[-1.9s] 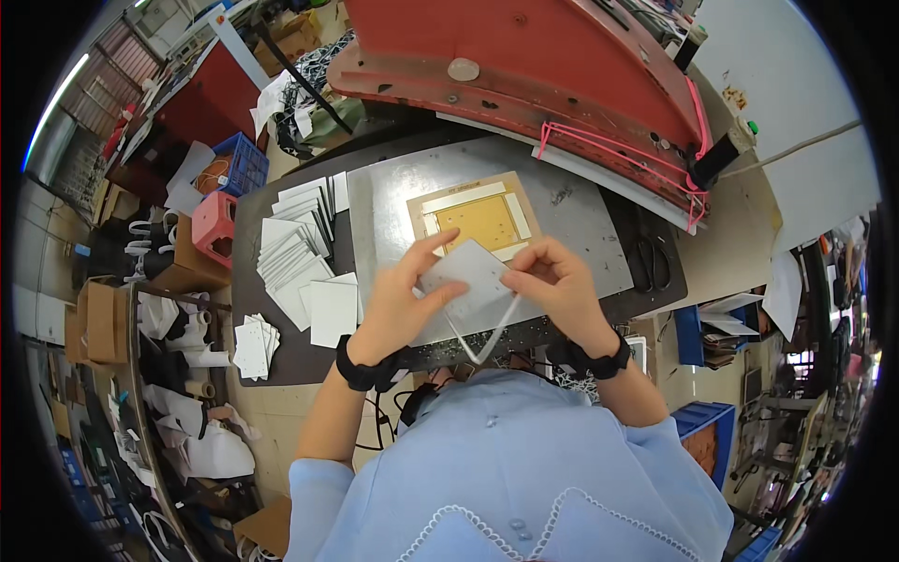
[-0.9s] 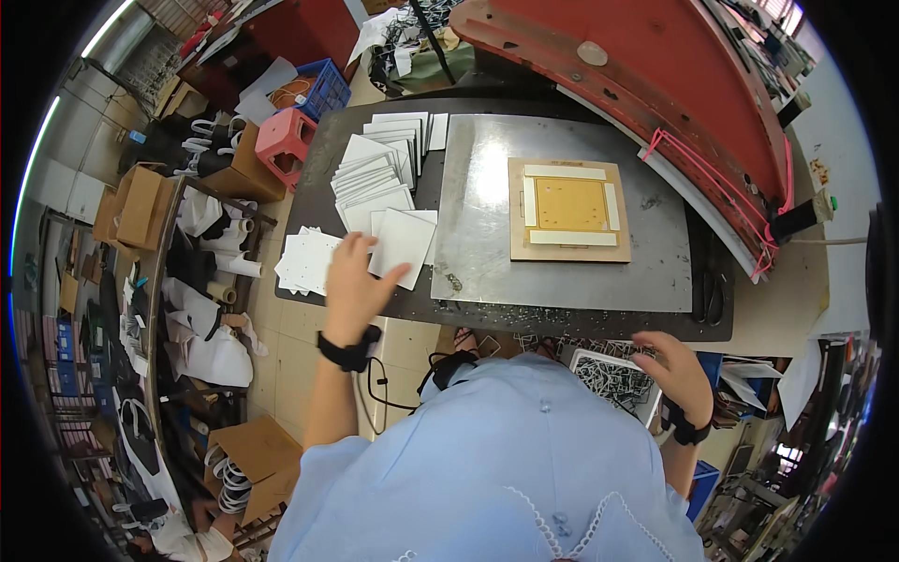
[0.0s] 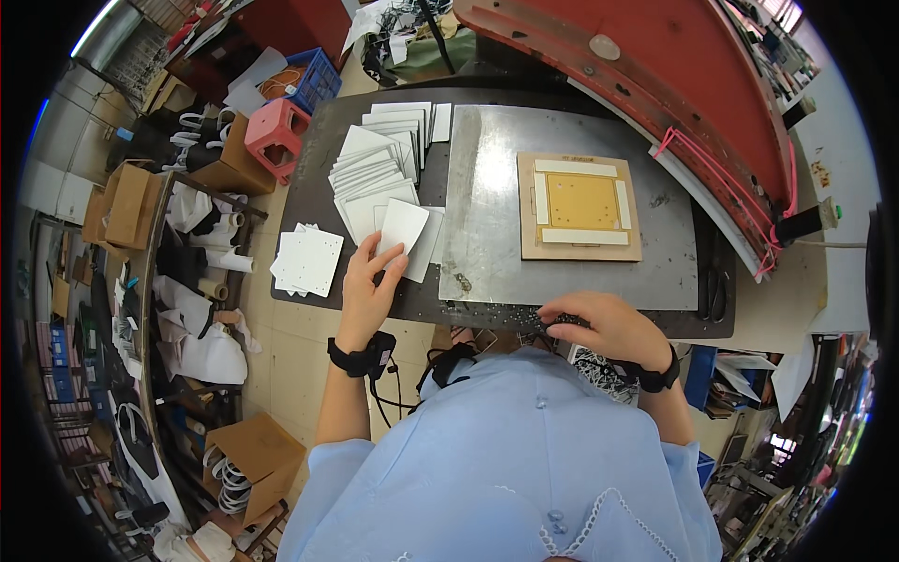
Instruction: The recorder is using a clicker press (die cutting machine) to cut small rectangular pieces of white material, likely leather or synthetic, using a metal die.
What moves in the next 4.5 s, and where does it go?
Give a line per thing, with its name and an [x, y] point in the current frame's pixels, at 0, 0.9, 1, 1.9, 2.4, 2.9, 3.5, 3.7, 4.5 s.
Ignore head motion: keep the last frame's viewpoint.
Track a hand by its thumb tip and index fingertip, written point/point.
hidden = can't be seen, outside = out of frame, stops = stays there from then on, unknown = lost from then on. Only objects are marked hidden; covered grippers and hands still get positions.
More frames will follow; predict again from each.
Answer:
red swing-arm press head: [667, 87] [667, 87] [667, 87] [667, 87] [667, 87] [667, 87] [665, 85] [665, 84] [653, 171]
white rectangular piece: [402, 229] [591, 264] [601, 253] [587, 197] stops
left hand: [403, 262]/[397, 247] [538, 281]/[545, 233] [537, 263]/[542, 220] [539, 216]/[543, 189] [542, 225]/[545, 191] [545, 227]/[543, 186] [507, 252]/[511, 228] [521, 298]/[530, 278] [645, 381]/[650, 247]
right hand: [555, 334]/[547, 315] [619, 262]/[612, 271] [630, 253]/[623, 264] [611, 203]/[605, 205] [615, 210]/[615, 199] [609, 219]/[605, 202] [796, 201]/[801, 198] [788, 207]/[795, 204] [832, 237]/[832, 210]

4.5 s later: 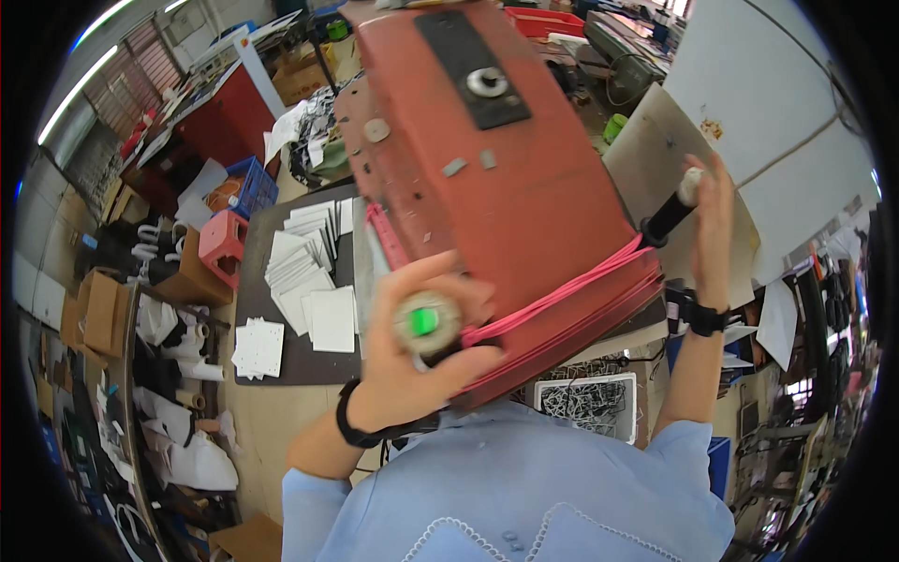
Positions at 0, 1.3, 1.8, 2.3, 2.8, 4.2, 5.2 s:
red swing-arm press head: [499, 204] [478, 203] [532, 166] [527, 126] stops
white rectangular piece: [463, 248] [463, 248] [463, 248] [463, 248] [455, 248] [271, 347] [271, 347]
white rectangular piece: [332, 319] [332, 319] [332, 319] [332, 319] [332, 319] [332, 319] [487, 278]
left hand: [494, 364]/[447, 258] [436, 377]/[411, 291] [459, 319]/[460, 276] [441, 313]/[440, 275] [436, 285]/[417, 248] [342, 344]/[310, 335] [422, 284]/[421, 262]
right hand: [709, 176]/[707, 154] [706, 183]/[683, 169] [664, 243]/[650, 210] [539, 255]/[545, 245] [490, 258]/[494, 259] [533, 365]/[533, 348] [517, 272]/[518, 279]

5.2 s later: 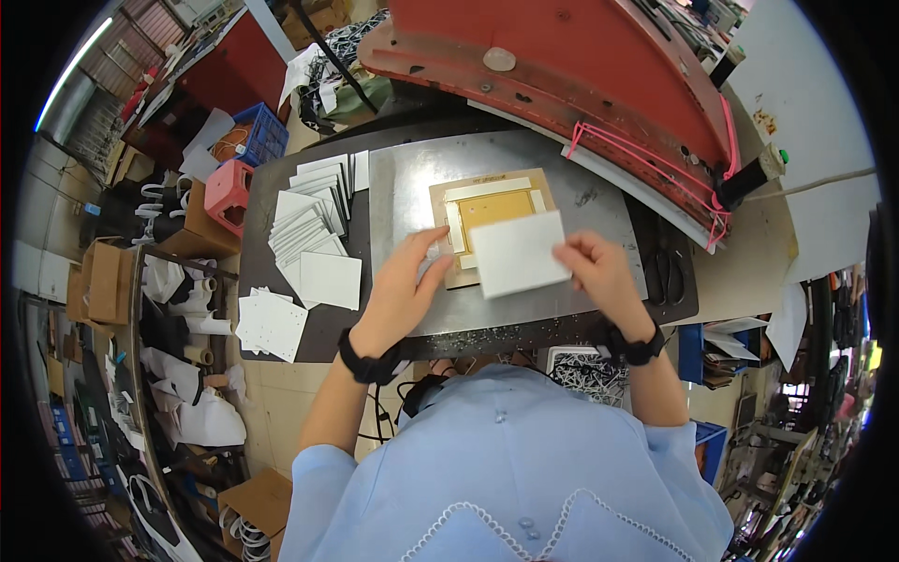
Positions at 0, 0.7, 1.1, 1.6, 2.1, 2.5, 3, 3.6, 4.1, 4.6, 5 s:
red swing-arm press head: [573, 81] [573, 81] [573, 81] [573, 81] [574, 80] [582, 123] [536, 173] [499, 186] [509, 172] [565, 143] [586, 107]
white rectangular piece: [520, 254] [500, 220] stops
left hand: [447, 261]/[446, 234] [466, 248]/[465, 218] [467, 249]/[462, 216] [436, 243]/[424, 203] [450, 317]/[457, 298] [510, 355]/[522, 318] [443, 416]/[470, 304] [279, 354]/[348, 345] [261, 366]/[391, 355] [538, 328]/[553, 270] [472, 284]/[469, 239]
right hand: [556, 253]/[555, 258] [532, 216]/[534, 220] [535, 224]/[530, 216] [611, 189]/[620, 170] [733, 164]/[744, 161] [725, 270]/[731, 228] [775, 206]/[748, 167] [736, 235]/[705, 232] [757, 213]/[727, 191] [782, 243]/[752, 204] [738, 222]/[755, 199]

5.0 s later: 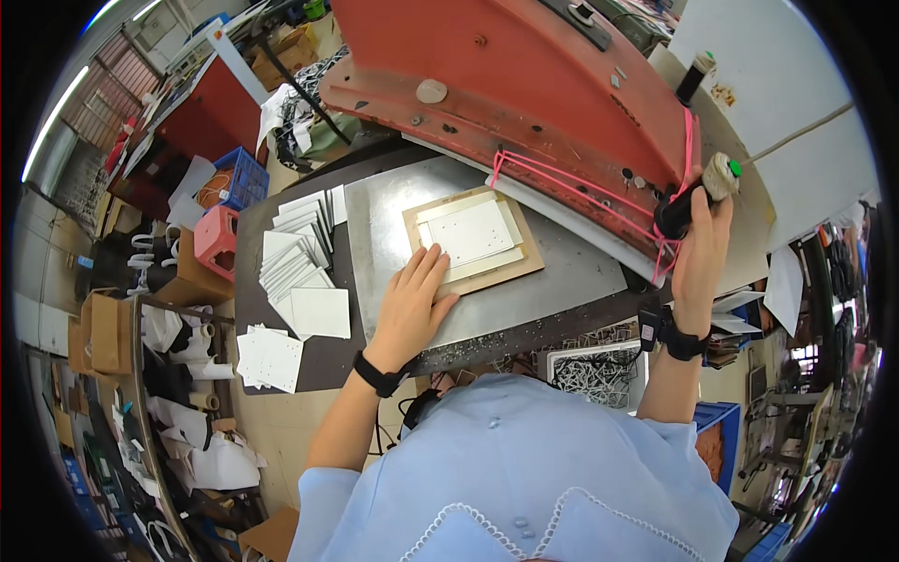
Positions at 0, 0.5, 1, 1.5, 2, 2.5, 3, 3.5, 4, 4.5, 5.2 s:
red swing-arm press head: [541, 115] [527, 96] stops
white rectangular piece: [469, 235] [467, 232] [475, 305] [475, 319] [436, 283] [272, 343] [271, 357] stops
white rectangular piece: [320, 312] [320, 312] [320, 312] [320, 312] [320, 312] [320, 312] [320, 312] [308, 302] [485, 289] [471, 235] [471, 237]
thin white offcut strip: hidden hidden [464, 355] [472, 375] [468, 344] [620, 347] hidden hidden hidden hidden hidden
left hand: [453, 299]/[445, 257] [454, 302]/[446, 261] [461, 319]/[450, 257] [461, 333]/[453, 276] [440, 330]/[423, 271] [261, 349]/[250, 315] [315, 338]/[295, 293] [319, 306]/[306, 296] [433, 283]/[426, 256] [437, 270]/[434, 250] [445, 269]/[440, 240]
right hand: [699, 197]/[715, 172] [506, 235]/[516, 231] [526, 274]/[519, 276] [514, 292]/[514, 285] [517, 342]/[517, 336] [636, 347]/[637, 339] [575, 336]/[573, 314] [497, 344]/[491, 326] [515, 279]/[515, 280] [498, 225]/[500, 232] [499, 232]/[501, 234]

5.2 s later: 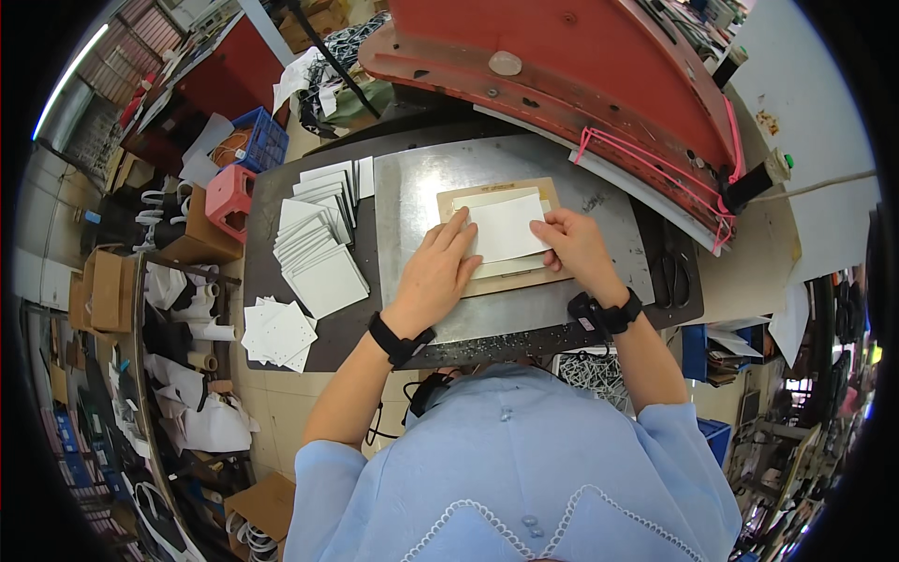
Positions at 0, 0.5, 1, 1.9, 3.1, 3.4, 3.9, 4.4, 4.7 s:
wooden cutting die board: [503, 236] [503, 236] [501, 236] [486, 330] [493, 374] [476, 345] [388, 290] [381, 285] [369, 283]
white rectangular piece: [506, 229] [505, 230] [503, 229] [486, 331] [495, 374] [445, 329] hidden hidden hidden
left hand: [476, 260]/[473, 228] [473, 260]/[471, 224] [475, 257]/[468, 222] [450, 358]/[410, 327] [463, 385]/[429, 350] [412, 349]/[437, 340] [389, 347]/[427, 346] [386, 341]/[419, 341] [382, 341]/[416, 343]
right hand: [535, 227]/[536, 228] [543, 233]/[537, 225] [541, 232]/[547, 220] [536, 347]/[549, 299] [538, 388]/[557, 344] [557, 387]/[547, 313] [441, 368]/[426, 333] [429, 370]/[407, 330] [457, 369]/[428, 346]

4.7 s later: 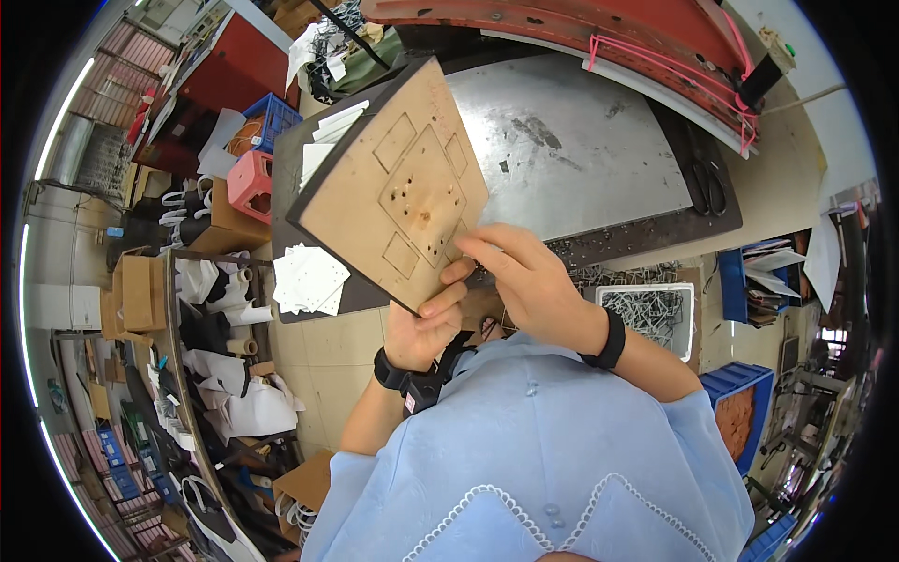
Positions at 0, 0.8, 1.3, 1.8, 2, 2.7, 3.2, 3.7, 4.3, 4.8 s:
wooden cutting die board: [398, 190] [402, 187] [347, 217] [334, 226] [351, 219] [357, 228] [300, 243] [321, 224] [485, 205] [527, 163]
white rectangular piece: hidden hidden hidden hidden hidden hidden hidden hidden [465, 198] [528, 159]
left hand: [417, 255]/[452, 250] [415, 252]/[458, 237] [375, 269]/[422, 246] [368, 273]/[415, 249] [378, 271]/[429, 253] [386, 284]/[436, 265] [330, 283]/[375, 254] [341, 270]/[385, 244] [421, 230]/[412, 215] [489, 177]/[452, 156]
right hand: [499, 274]/[465, 242] [475, 228]/[431, 200] [512, 161]/[514, 121] [499, 300]/[481, 263] [468, 191]/[464, 162] [427, 163]/[412, 146] [467, 340]/[450, 295] [515, 303]/[499, 268] [576, 197]/[550, 178] [578, 165]/[586, 148]

